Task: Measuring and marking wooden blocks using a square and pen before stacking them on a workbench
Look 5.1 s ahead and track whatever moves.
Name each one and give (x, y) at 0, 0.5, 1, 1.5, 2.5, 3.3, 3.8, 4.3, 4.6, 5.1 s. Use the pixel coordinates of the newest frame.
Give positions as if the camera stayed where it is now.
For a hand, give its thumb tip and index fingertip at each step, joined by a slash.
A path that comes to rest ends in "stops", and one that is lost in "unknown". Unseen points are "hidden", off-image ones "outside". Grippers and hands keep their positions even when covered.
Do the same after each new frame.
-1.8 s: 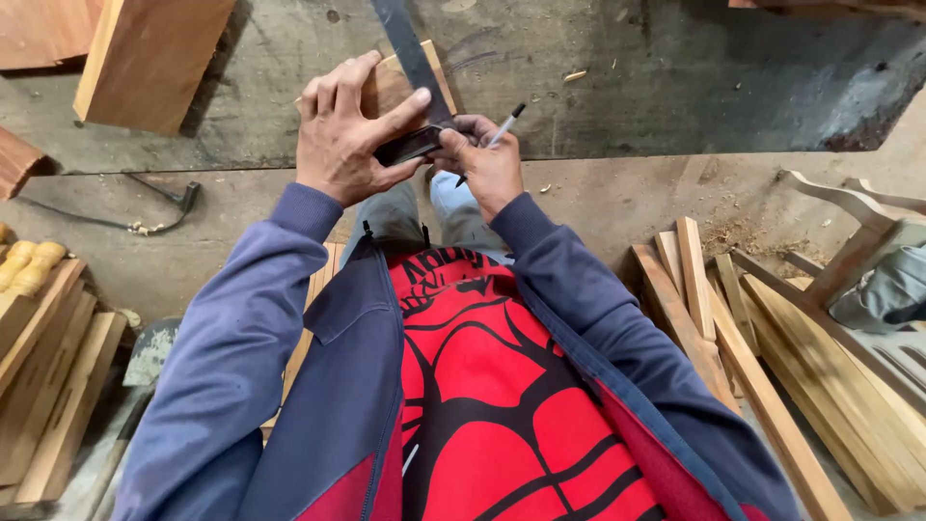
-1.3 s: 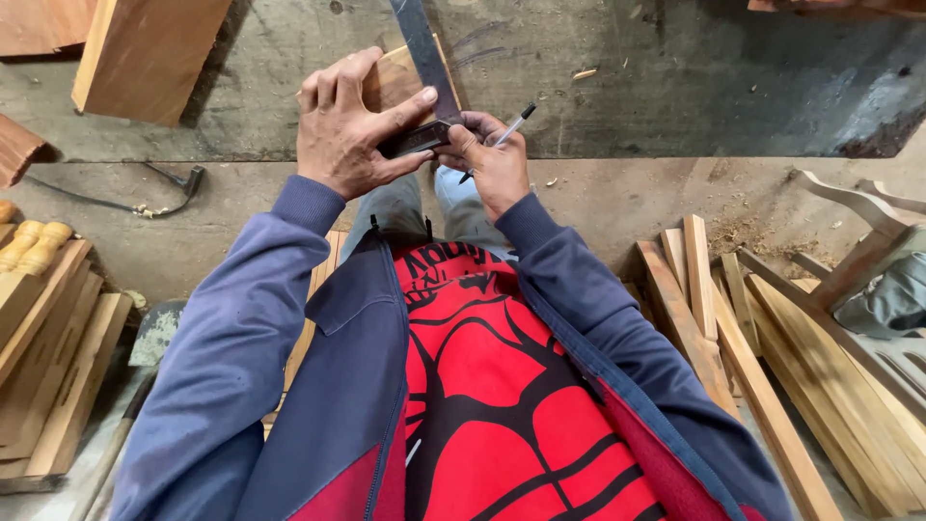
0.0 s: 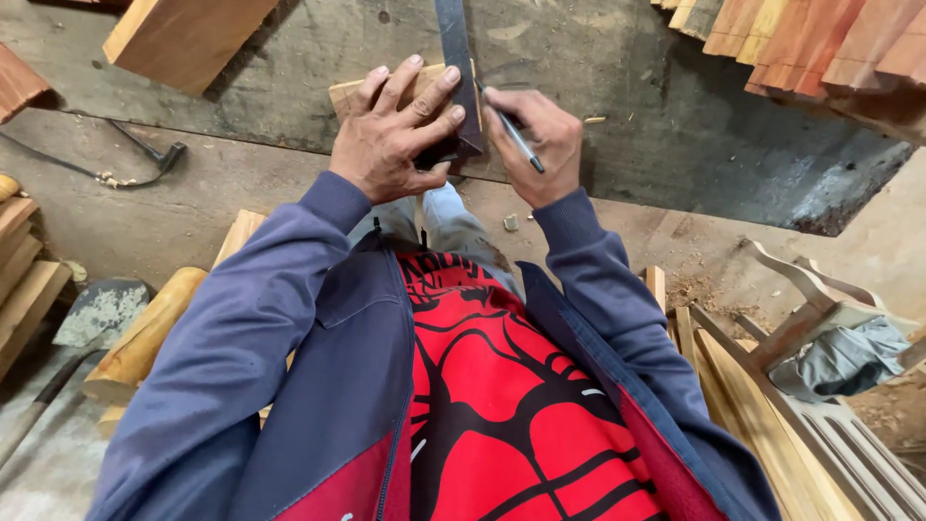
metal try square with black handle: (459, 75) (475, 90) (664, 99) (785, 248) (602, 123) (606, 70) (615, 117) (524, 104) (584, 126) (586, 111)
ballpoint pen with black ends: (512, 132) (499, 143) (658, 170) (639, 285) (654, 147) (645, 148) (626, 195) (569, 166) (533, 140) (493, 109)
brown-grained wooden block: (405, 103) (408, 105) (401, 141) outside hidden hidden hidden hidden hidden hidden
yellowish wooden block: (191, 35) (191, 35) (191, 35) (193, 32) (196, 26) (248, 66) (238, 54) (319, 67) (353, 33) (457, 85)
left hand: (453, 158)/(459, 114) (447, 165)/(463, 115) (425, 203)/(370, 158) outside (195, 85)/(98, 41) (248, 136)/(218, 121) (248, 128)/(215, 106) (328, 150)/(346, 139) (379, 70)/(305, 5) (476, 150)/(435, 68)
right hand: (490, 110)/(486, 97) (476, 138)/(476, 151) (650, 155)/(648, 169) (633, 277)/(623, 277) (612, 134)/(659, 123) (618, 123)/(650, 138) (618, 155)/(617, 168) (547, 147)/(550, 151) (507, 123)/(507, 131) (465, 112)/(464, 109)

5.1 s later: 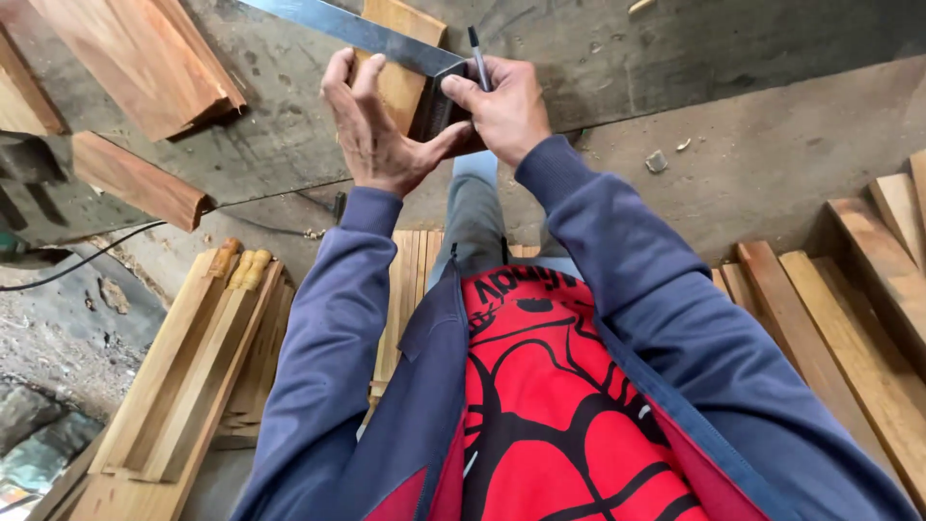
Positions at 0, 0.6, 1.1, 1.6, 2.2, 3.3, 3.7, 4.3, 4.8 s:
metal try square with black handle: (398, 46) (400, 29) (401, 23) (402, 19) (393, 9) (47, 55) (53, 118) (43, 125) (416, 81)
ballpoint pen with black ends: (479, 64) (471, 60) (472, 60) (471, 60) (472, 62) (364, 10) (381, 46) (447, 67) (735, 124)
yellowish wooden block: (394, 65) (388, 73) (387, 71) (387, 70) (387, 72) (350, 80) (359, 91) (355, 85) (383, 99)
left hand: (471, 118)/(377, 57) (445, 102)/(408, 55) (446, 100)/(408, 55) (444, 99)/(408, 54) (445, 102)/(409, 56) (430, 105)/(392, 65) (425, 119)/(393, 66) (419, 111)/(389, 65) (386, 123)/(363, 99)
right hand: (448, 82)/(448, 79) (440, 80)/(442, 85) (442, 78)/(445, 86) (442, 77)/(446, 90) (440, 82)/(448, 92) (348, 11)/outside (368, 54)/(363, 50) (413, 75)/(434, 81) (684, 90)/(699, 74)

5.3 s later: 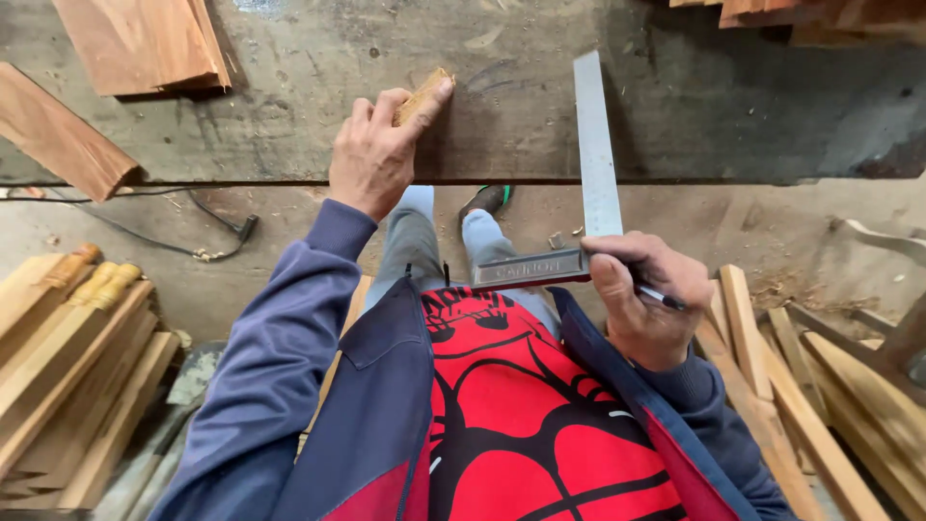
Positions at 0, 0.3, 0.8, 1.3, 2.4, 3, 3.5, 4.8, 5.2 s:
metal try square with black handle: (599, 195) (599, 218) (438, 109) (439, 120) (448, 123) (446, 121) (448, 122) (436, 111) outside
ballpoint pen with black ends: (651, 292) (631, 306) (470, 242) (419, 160) (415, 162) (414, 163) (421, 178) (465, 90) (498, 106)
yellowish wooden block: (417, 104) (423, 111) (423, 111) (405, 116) (411, 109) (410, 110) (418, 105) (412, 103) (393, 58)
left hand: (396, 130)/(446, 87) (412, 151)/(446, 121) (379, 150)/(374, 154) (381, 94)/(377, 72) (385, 96)/(381, 80) (384, 96)/(381, 81) (387, 98)/(383, 84) (384, 99)/(381, 85) (232, 62)/(211, 77)
right hand: (602, 258)/(596, 244) (568, 280)/(577, 256) (434, 224)/(467, 180) (382, 137)/(417, 121) (384, 144)/(418, 120) (384, 146)/(419, 121) (391, 175)/(425, 139) (449, 82)/(441, 65) (414, 65)/(406, 46)

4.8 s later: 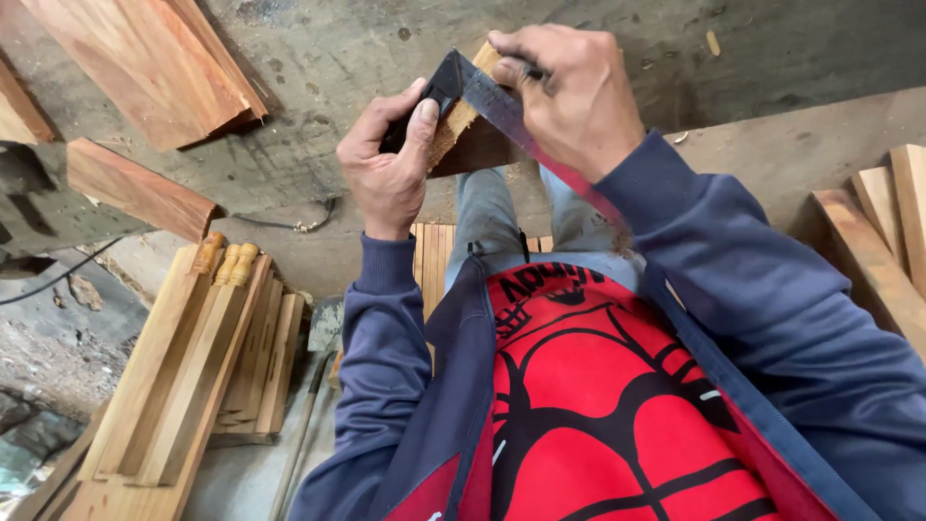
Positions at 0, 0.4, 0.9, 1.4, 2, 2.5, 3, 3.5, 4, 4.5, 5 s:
metal try square with black handle: (495, 104) (233, 122) outside (748, 58) (416, 207) (408, 104) (415, 86) (409, 75) (413, 76) (412, 76) (420, 85)
ballpoint pen with black ends: (530, 69) (595, 217) outside (758, 194) (604, 371) (462, 79) (499, 64) (495, 57) (494, 61) (494, 61) (457, 22)
yellowish wooden block: (463, 101) (424, 178) (462, 114) (429, 110) (263, 164) (348, 111) (371, 98) (364, 85) stops
left hand: (428, 108)/(421, 88) (225, 246)/(214, 248) (439, 134)/(524, 140) (450, 152)/(429, 104) (359, 290)/(370, 279) (347, 83)/(350, 69) (361, 81)/(363, 66) (352, 69)/(356, 59) (357, 76)/(358, 61) (357, 78)/(358, 62) (361, 86)/(361, 83)
right hand: (506, 64)/(492, 42) (455, 193)/(440, 145) outside/(921, 175) (780, 126)/(783, 158) (543, 286)/(605, 265) (428, 87)/(432, 56) (458, 81)/(467, 60) (455, 73)/(462, 52) (454, 77)/(462, 53) (454, 81)/(464, 54) outside

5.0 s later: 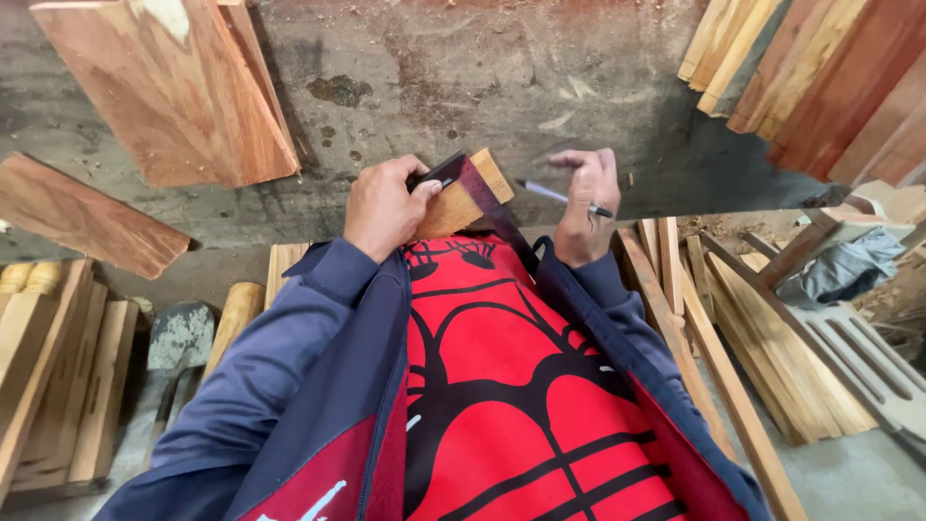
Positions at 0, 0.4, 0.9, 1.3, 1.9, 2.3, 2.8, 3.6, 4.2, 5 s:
metal try square with black handle: (482, 194) (484, 193) (487, 194) (487, 194) (484, 246) (642, 228) (530, 183) (484, 186) (484, 187) (489, 201)
ballpoint pen with black ends: (564, 198) (517, 205) (546, 246) (543, 228) (595, 302) (690, 321) (604, 266) (548, 248) (549, 247) (543, 256)
yellowish wooden block: (453, 197) (456, 201) (463, 199) (462, 200) (476, 201) (510, 246) (482, 235) (474, 229) (475, 230) (475, 240)
left hand: (432, 184)/(427, 178) (434, 186)/(424, 184) (436, 184)/(425, 181) (437, 185)/(424, 181) (423, 218)/(421, 238) (513, 284)/(490, 204) (483, 247)/(480, 211) (487, 259)/(500, 242) stops
right hand: (593, 161)/(554, 161) (504, 206)/(505, 195) (531, 244)/(532, 238) (530, 228)/(529, 213) (557, 355)/(563, 306) (664, 302)/(677, 293) (573, 259)/(575, 244) (503, 243)/(503, 238) (505, 242)/(503, 239) (532, 258)/(533, 245)

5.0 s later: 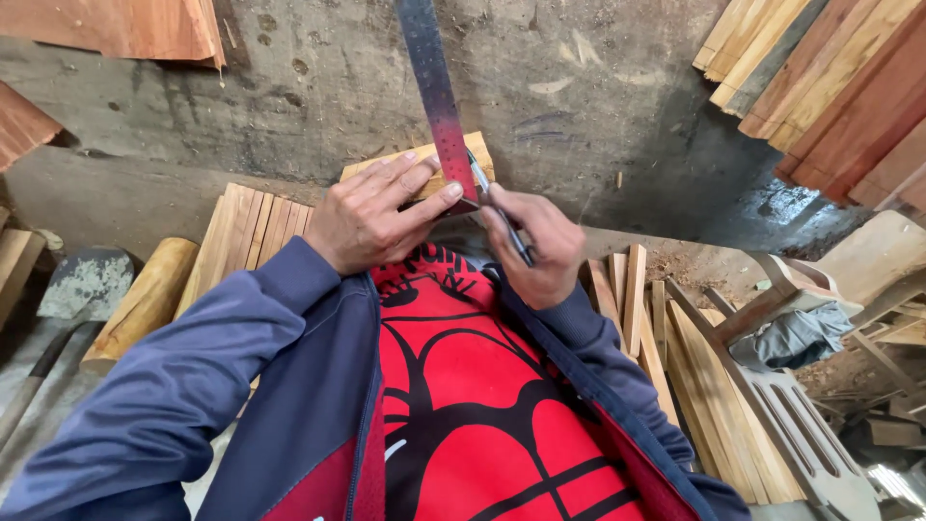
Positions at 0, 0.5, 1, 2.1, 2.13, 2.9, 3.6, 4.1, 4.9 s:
metal try square with black handle: (447, 133) (449, 145) (556, 117) (451, 98) (453, 97) (466, 124) (453, 106) stops
ballpoint pen with black ends: (499, 210) (553, 273) (579, 215) (507, 156) (506, 154) (513, 146) (577, 173) (498, 130) (522, 163)
yellowish wooden block: (418, 169) (424, 176) (415, 120) (447, 100) (449, 100) (442, 122) (435, 102) (414, 105) (430, 105)
left hand: (439, 212)/(458, 190) (444, 217)/(462, 193) (422, 168)/(410, 92) (459, 158)/(463, 111) (459, 160)/(464, 114) (464, 158)/(467, 120) (456, 162)/(460, 119) (460, 163)/(457, 125) (448, 161)/(458, 120)
right hand: (486, 209)/(489, 193) (563, 240)/(544, 242) (550, 185)/(547, 176) (466, 142)/(467, 135) (467, 141)/(467, 136) (473, 134)/(464, 134) (590, 146)/(551, 153) (478, 121)/(472, 114) (502, 151)/(503, 154)

